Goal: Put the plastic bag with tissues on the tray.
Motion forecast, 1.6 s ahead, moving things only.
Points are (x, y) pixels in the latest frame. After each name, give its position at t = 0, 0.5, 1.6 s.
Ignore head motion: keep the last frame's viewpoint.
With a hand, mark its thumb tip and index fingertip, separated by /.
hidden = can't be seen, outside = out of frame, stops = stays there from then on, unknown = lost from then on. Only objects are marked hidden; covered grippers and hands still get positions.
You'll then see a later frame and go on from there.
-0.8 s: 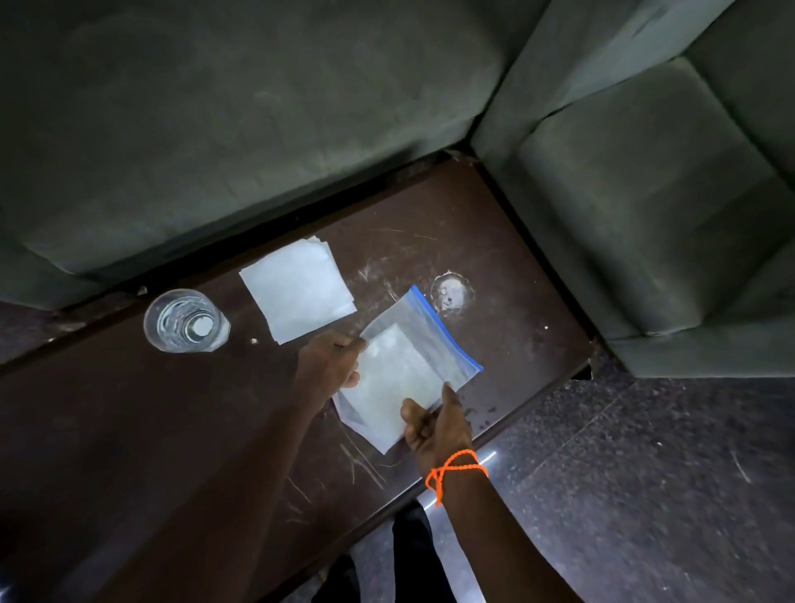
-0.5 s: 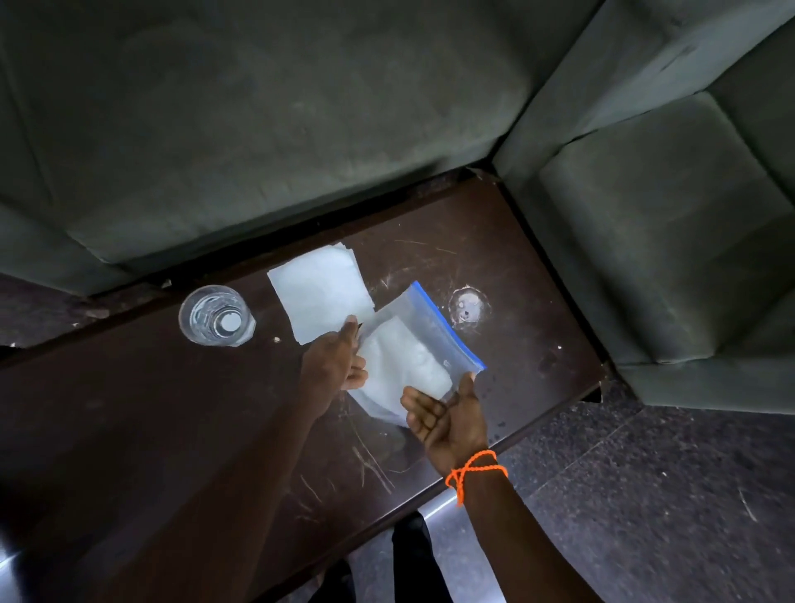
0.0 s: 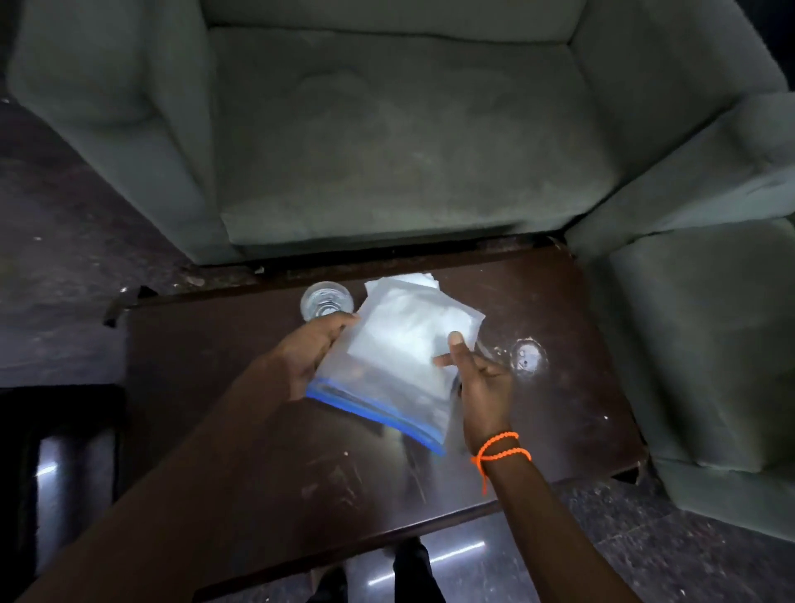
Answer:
clear zip bag with blue seal containing tissues: (396, 361) (148, 434) outside
left hand: (363, 325)/(378, 334) (95, 405)/(112, 405) outside
right hand: (456, 335)/(437, 361) (178, 432)/(191, 380) outside

